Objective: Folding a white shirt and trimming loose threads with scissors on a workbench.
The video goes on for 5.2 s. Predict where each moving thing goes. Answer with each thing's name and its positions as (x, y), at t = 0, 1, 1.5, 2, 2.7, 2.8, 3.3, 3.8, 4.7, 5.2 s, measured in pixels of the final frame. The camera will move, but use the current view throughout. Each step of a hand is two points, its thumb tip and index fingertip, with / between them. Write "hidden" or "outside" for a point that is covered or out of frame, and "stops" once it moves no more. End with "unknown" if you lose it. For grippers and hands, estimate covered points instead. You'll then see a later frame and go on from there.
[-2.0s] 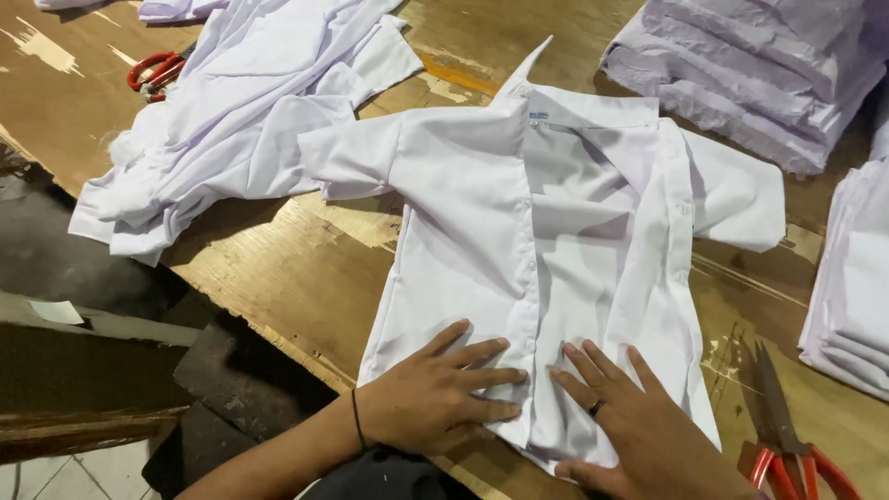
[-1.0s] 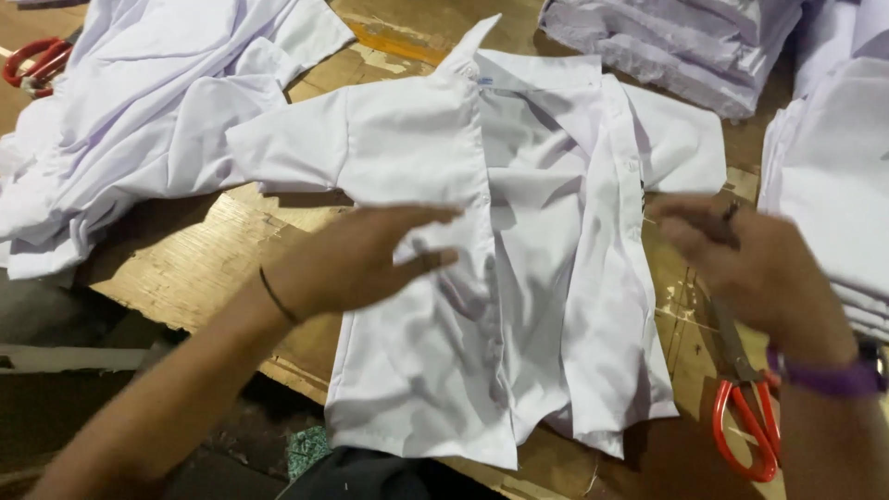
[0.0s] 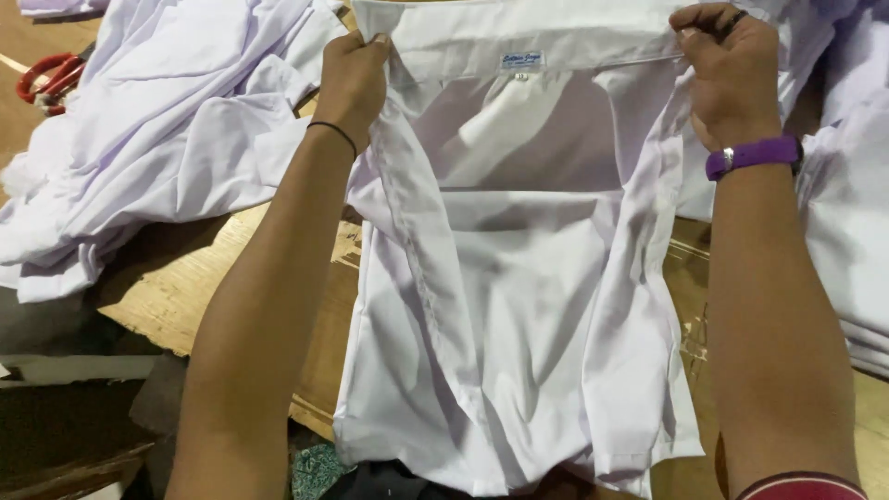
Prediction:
white short-sleeved shirt: (517, 250) (511, 281) (506, 286) (508, 289) (509, 302) (511, 302) (512, 305) (508, 302) (512, 295) (511, 294)
left hand: (383, 42)/(381, 60) (400, 134)/(378, 97) (360, 112)/(350, 107) (392, 129)/(378, 105) (475, 166)/(477, 135) (473, 171)/(470, 167) (534, 210)/(529, 201) (491, 221)/(487, 229) (388, 140)/(385, 140) (394, 151)/(374, 130)
right hand: (685, 38)/(674, 21) (670, 135)/(681, 107) (684, 121)/(691, 119) (684, 124)/(696, 112) (649, 178)/(645, 153) (649, 173)/(645, 143) (562, 221)/(559, 221) (543, 237)/(553, 247) (687, 155)/(695, 149) (684, 143)/(684, 128)

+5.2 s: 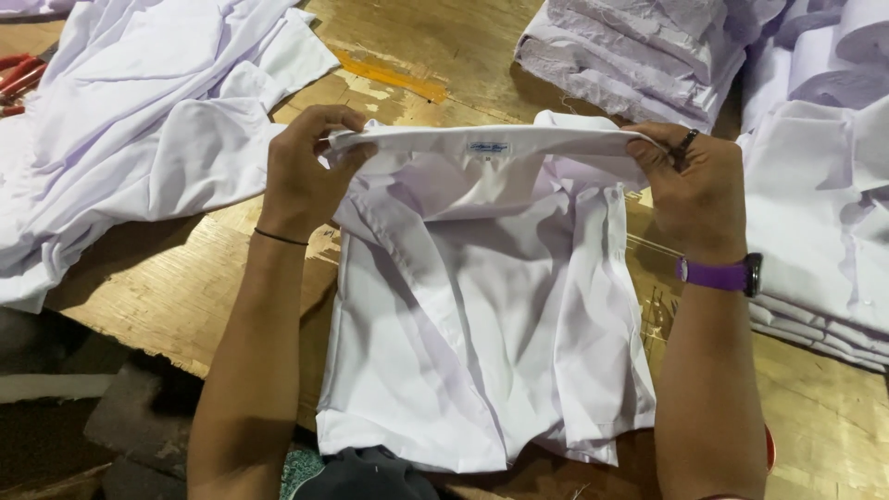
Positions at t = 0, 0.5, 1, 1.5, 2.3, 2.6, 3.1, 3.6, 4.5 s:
left hand: (374, 149)/(356, 127) (445, 188)/(448, 140) (425, 162)/(424, 130) (442, 168)/(449, 172) (426, 183)/(438, 160) (388, 160)/(399, 131) (357, 129)/(357, 110) (378, 133)/(314, 62) (363, 167)/(365, 89)
right hand: (630, 142)/(630, 129) (556, 166)/(538, 158) (530, 181)/(513, 172) (541, 186)/(549, 155) (559, 198)/(559, 191) (591, 176)/(563, 153) (601, 143)/(617, 136) (590, 144)/(680, 81) (603, 174)/(619, 187)

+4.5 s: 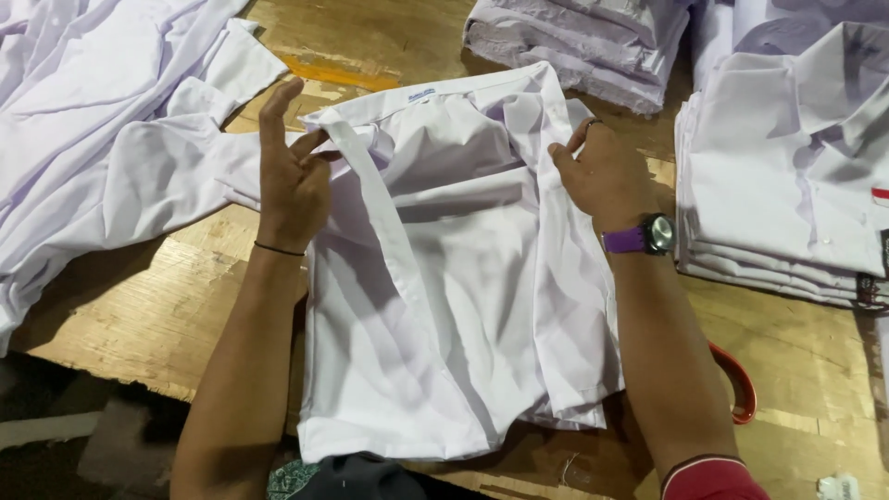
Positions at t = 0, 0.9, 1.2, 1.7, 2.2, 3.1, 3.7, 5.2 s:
white short-sleeved shirt: (447, 257) (455, 262) (465, 277) (449, 271) (443, 254) (457, 269) (454, 273) (456, 290)
left hand: (314, 170)/(301, 90) (444, 398)/(458, 375) (411, 412)/(438, 386) (318, 105)/(298, 147) (316, 83)/(303, 50) (339, 125)/(273, 69) (366, 141)/(348, 143) (421, 167)/(432, 160)
right hand: (558, 148)/(575, 159) (616, 329)/(626, 354) (667, 349)/(676, 381) (603, 110)/(596, 124) (543, 67)/(556, 44) (572, 121)/(571, 84) (541, 127)/(540, 127) (482, 187)/(454, 192)

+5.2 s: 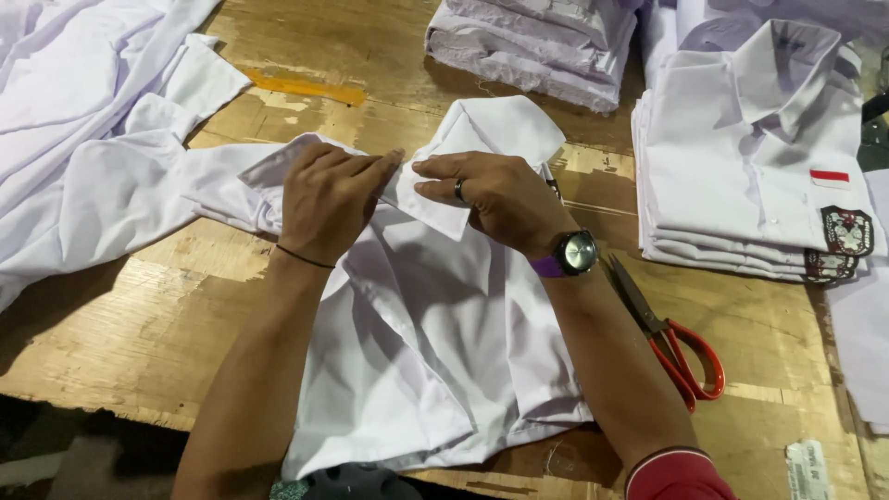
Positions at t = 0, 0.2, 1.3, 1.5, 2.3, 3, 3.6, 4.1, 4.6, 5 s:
left hand: (388, 170)/(398, 162) (363, 166)/(379, 153) (323, 179)/(314, 152) (311, 167)/(309, 154) (290, 174)/(293, 161) (275, 171)/(277, 156) (266, 151)/(274, 148) (297, 171)/(299, 154) (282, 200)/(291, 180) (280, 175)/(284, 152)
right hand: (449, 186)/(422, 192) (454, 191)/(424, 196) (547, 144)/(541, 127) (545, 145)/(545, 141) (572, 111)/(568, 127) (622, 126)/(627, 128) (528, 159)/(521, 150) (527, 153)/(532, 138) (545, 176)/(541, 159) (547, 142)/(538, 144)

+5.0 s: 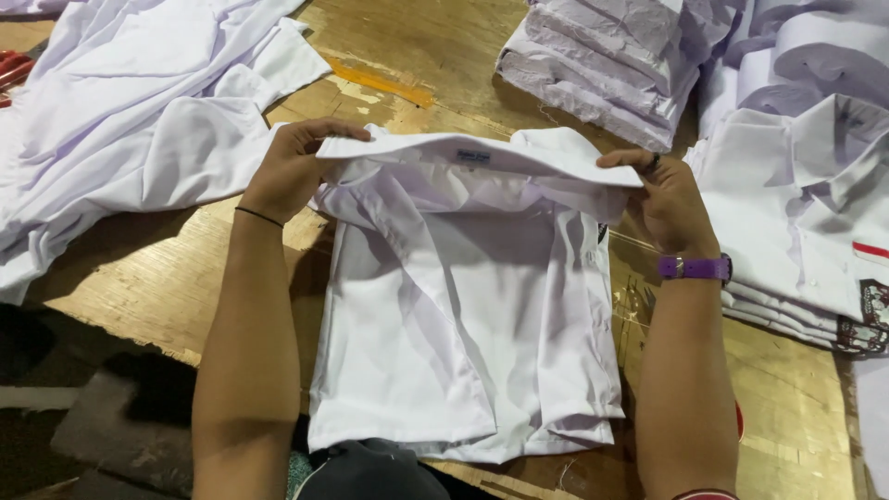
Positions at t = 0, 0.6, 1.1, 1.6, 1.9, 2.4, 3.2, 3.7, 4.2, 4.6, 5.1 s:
left hand: (358, 156)/(366, 136) (347, 107)/(329, 92) (381, 143)/(376, 107) (379, 138)/(372, 107) (364, 129)/(354, 104) (382, 149)/(379, 115) (384, 135)/(382, 120) (356, 114)/(340, 82) (369, 140)/(367, 115) (367, 142)/(367, 129) (365, 143)/(365, 126)
right hand: (611, 168)/(603, 168) (635, 134)/(657, 123) (618, 146)/(613, 135) (595, 163)/(612, 129) (607, 158)/(620, 125) (585, 175)/(591, 149) (597, 157)/(599, 146) (612, 156)/(618, 128) (569, 170)/(569, 149) (562, 179)/(562, 162) (563, 181)/(562, 167)

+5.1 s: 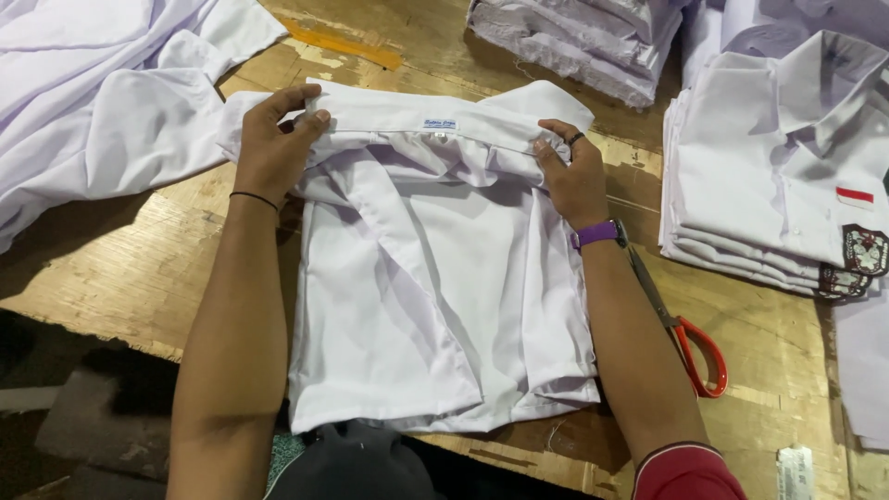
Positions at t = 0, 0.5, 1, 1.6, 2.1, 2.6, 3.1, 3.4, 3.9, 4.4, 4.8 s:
white short-sleeved shirt: (442, 261) (441, 262) (444, 257) (440, 240) (437, 219) (443, 226) (450, 245) (449, 247) stops
left hand: (324, 111)/(322, 93) (336, 124)/(337, 102) (342, 113)/(313, 80) (296, 55)/(266, 26) (297, 14)/outside (419, 149)/(418, 60) (455, 151)/(462, 134) (448, 161)/(442, 138) (453, 176)/(452, 162) (448, 177)/(450, 170) (452, 172)/(453, 160)
right hand: (540, 142)/(539, 126) (541, 145)/(538, 129) (556, 128)/(564, 114) (555, 126)/(578, 88) (639, 63)/(657, 41) (511, 135)/(533, 73) (469, 167)/(467, 144) (470, 178)/(468, 159) (471, 184)/(471, 174) (469, 181)/(471, 156) (474, 171)/(472, 159)

